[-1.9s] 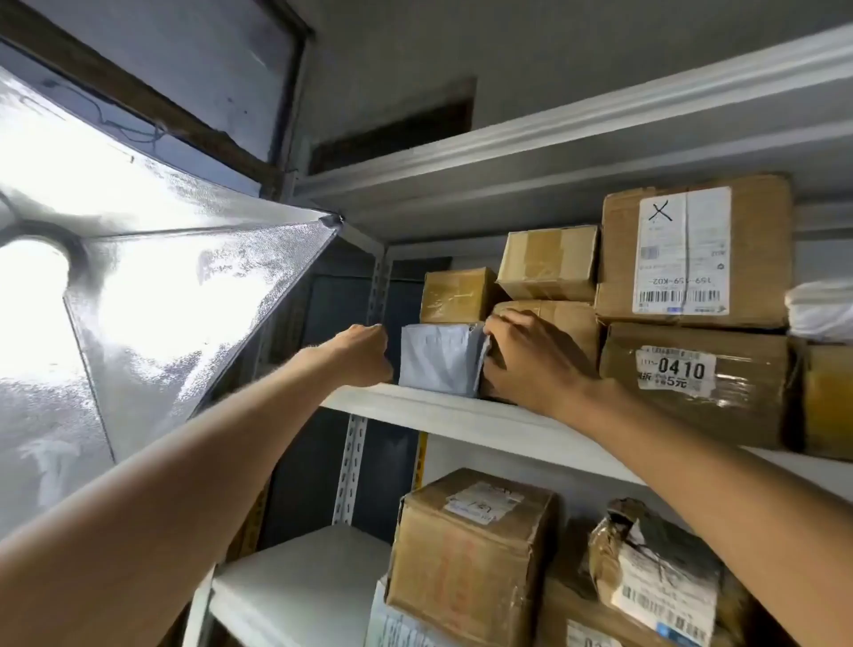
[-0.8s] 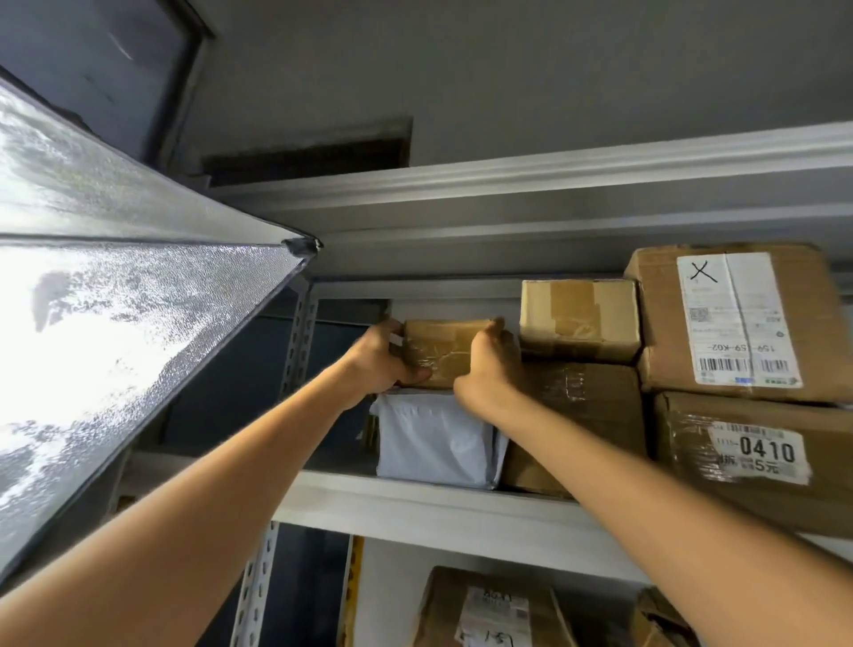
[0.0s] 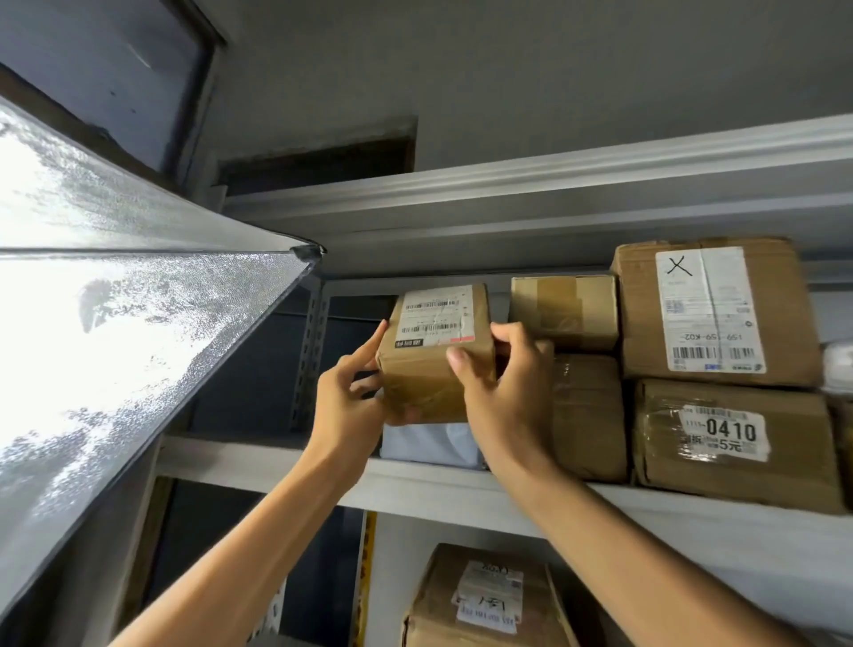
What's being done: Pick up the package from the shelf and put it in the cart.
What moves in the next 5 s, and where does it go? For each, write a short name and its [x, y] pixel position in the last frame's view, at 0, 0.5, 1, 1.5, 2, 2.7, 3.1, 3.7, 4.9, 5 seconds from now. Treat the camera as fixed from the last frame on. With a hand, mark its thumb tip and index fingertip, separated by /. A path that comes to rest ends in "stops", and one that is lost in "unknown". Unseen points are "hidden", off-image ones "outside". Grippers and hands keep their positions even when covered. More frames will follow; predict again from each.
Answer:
small brown box with yellow tape: [437, 352] [460, 389] [477, 394] [509, 387] [543, 417] [532, 421] [564, 394] [442, 466] [317, 425] [317, 425]
left hand: [404, 405]/[393, 323] [433, 419]/[417, 362] [447, 459]/[409, 361] [477, 455]/[400, 336] [467, 506]/[408, 347] [379, 380]/[422, 400] [498, 416]/[433, 321] [385, 429]/[363, 410] [290, 459]/[300, 414] [284, 470]/[297, 413]
right hand: [453, 344]/[481, 325] [459, 409]/[479, 364] [467, 444]/[497, 372] [469, 467]/[519, 342] [500, 464]/[531, 375] [501, 435]/[507, 345] [529, 401]/[516, 357] [431, 468]/[461, 385] [335, 464]/[330, 416] [330, 469]/[327, 417]

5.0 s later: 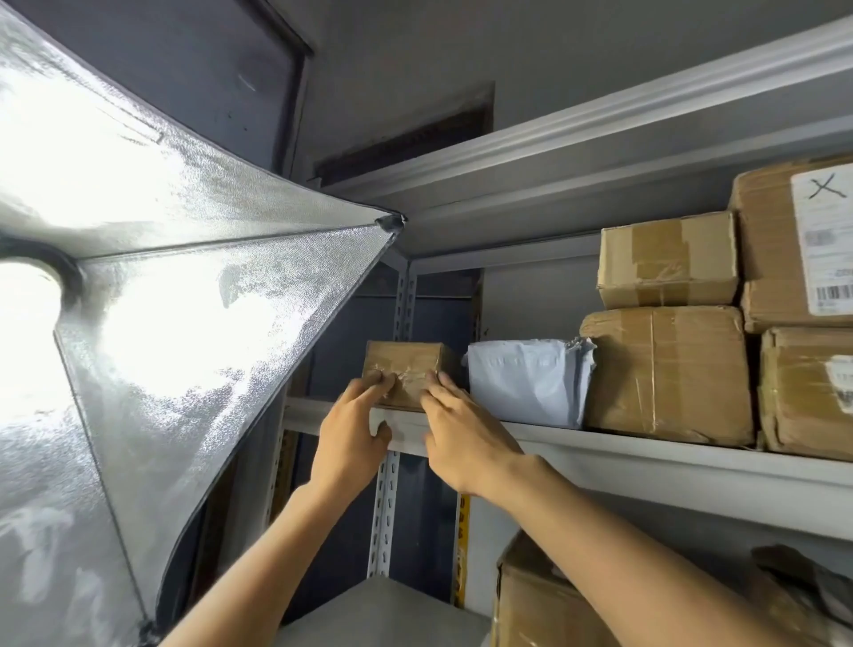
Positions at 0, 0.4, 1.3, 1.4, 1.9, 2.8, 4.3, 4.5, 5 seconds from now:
gray plastic mailer package: [529, 383] [529, 383] [526, 376] [516, 367] [519, 374] [534, 403] [684, 283] outside hidden
left hand: [383, 423]/[390, 373] [449, 405]/[452, 365] [489, 399]/[473, 373] [479, 378]/[460, 357] [476, 299]/[450, 338] [475, 417]/[474, 386] [597, 563]/[543, 410] [767, 579]/[682, 404] unknown
right hand: [422, 422]/[417, 376] [487, 409]/[486, 362] [554, 390]/[571, 326] [553, 383]/[568, 323] [547, 301]/[569, 320] [520, 388]/[550, 406] [721, 568]/[727, 387] outside unknown

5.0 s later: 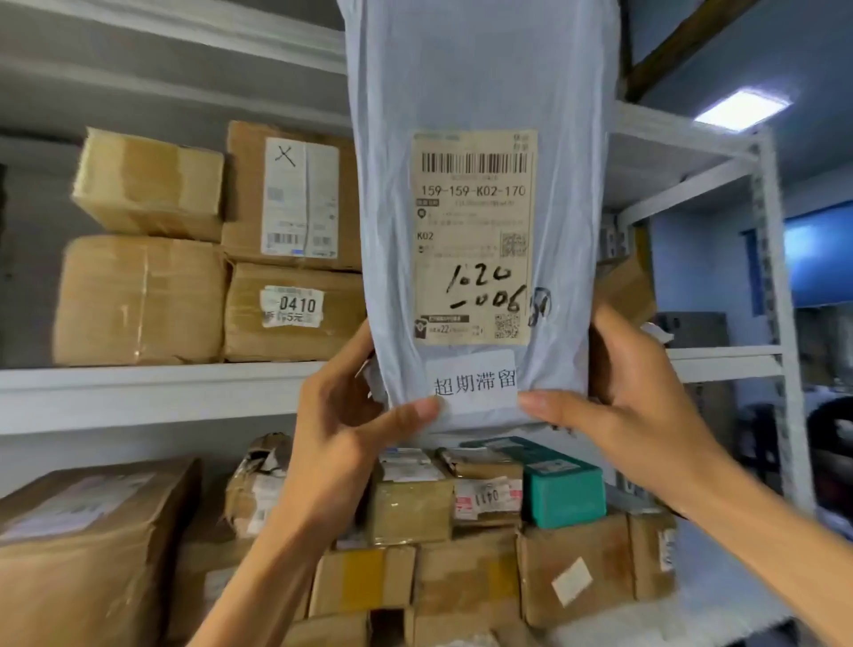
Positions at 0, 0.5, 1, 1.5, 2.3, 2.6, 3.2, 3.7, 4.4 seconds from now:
gray plastic mailer package: [480, 207] outside hidden hidden hidden hidden hidden hidden hidden
left hand: [443, 406]/[418, 317] outside unknown
right hand: [510, 398]/[532, 282] outside unknown

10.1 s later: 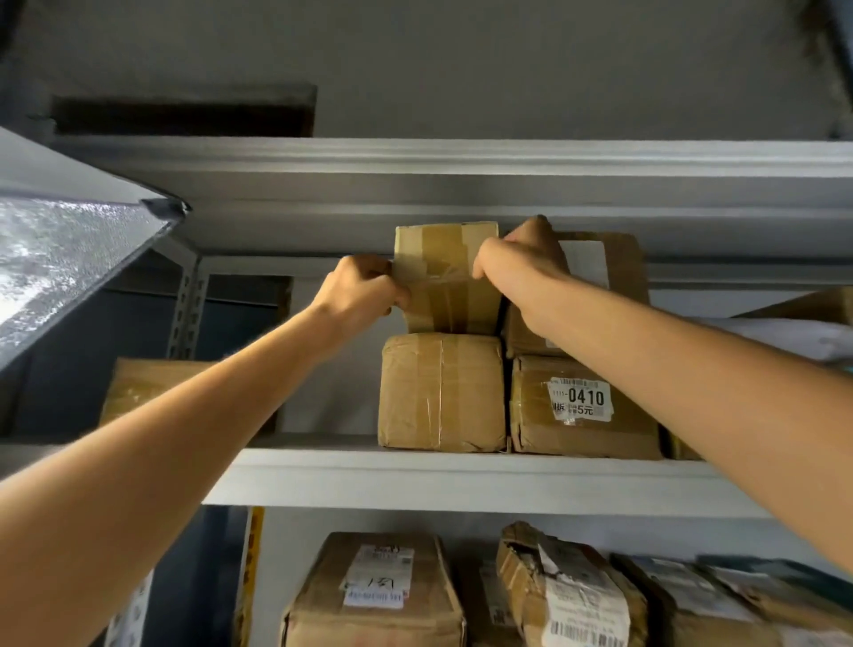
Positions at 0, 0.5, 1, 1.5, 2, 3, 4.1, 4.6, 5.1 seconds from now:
long tan box with brown tape stripe: [446, 276] [442, 304] [445, 303] [438, 287] [620, 234] hidden hidden hidden hidden
left hand: [407, 300]/[411, 289] [384, 267]/[391, 275] [414, 357]/[404, 319] [429, 384]/[395, 314] [605, 365]/[555, 279] unknown
right hand: [481, 254]/[504, 234] [467, 253]/[492, 275] [472, 356]/[485, 314] [464, 376]/[489, 287] [653, 359]/[699, 246] unknown

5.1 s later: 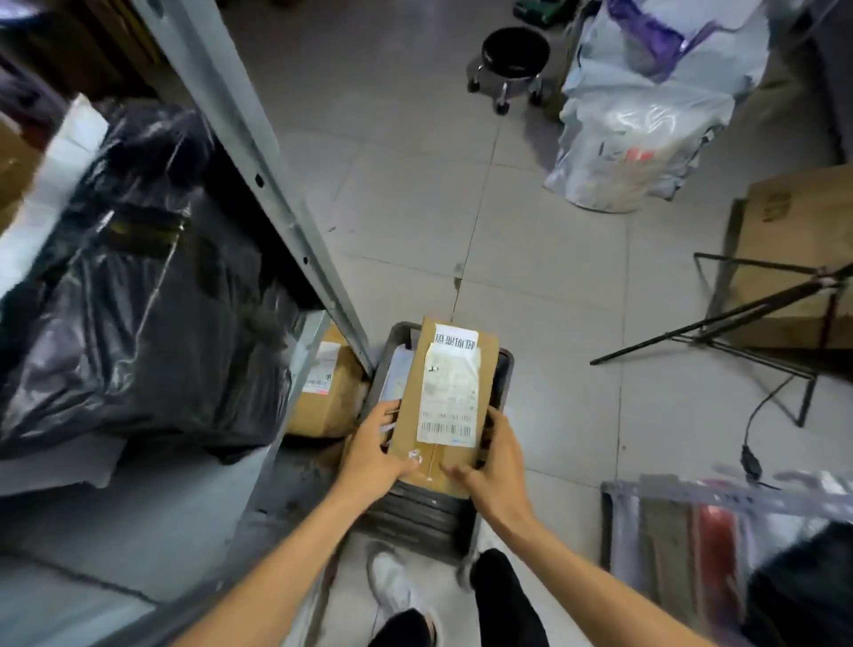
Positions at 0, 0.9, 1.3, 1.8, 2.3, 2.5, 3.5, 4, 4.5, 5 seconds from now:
long tan box with brown tape stripe: [445, 406] [398, 470] [381, 476] [377, 476] [384, 477] [405, 460] [453, 386] [466, 379] stops
left hand: [422, 460]/[411, 405] [382, 493]/[374, 478] [370, 484]/[358, 473] [374, 491]/[349, 475] [377, 489]/[358, 474] [391, 475]/[383, 457] [445, 416]/[445, 388] [466, 321]/[470, 303] [673, 88]/[654, 65] outside
right hand: [440, 467]/[473, 408] [402, 487]/[415, 470] [389, 496]/[396, 479] [382, 498]/[390, 485] [383, 489]/[397, 475] [402, 474]/[419, 459] [459, 401]/[465, 391] [492, 320]/[505, 315] [705, 45]/[727, 61] outside

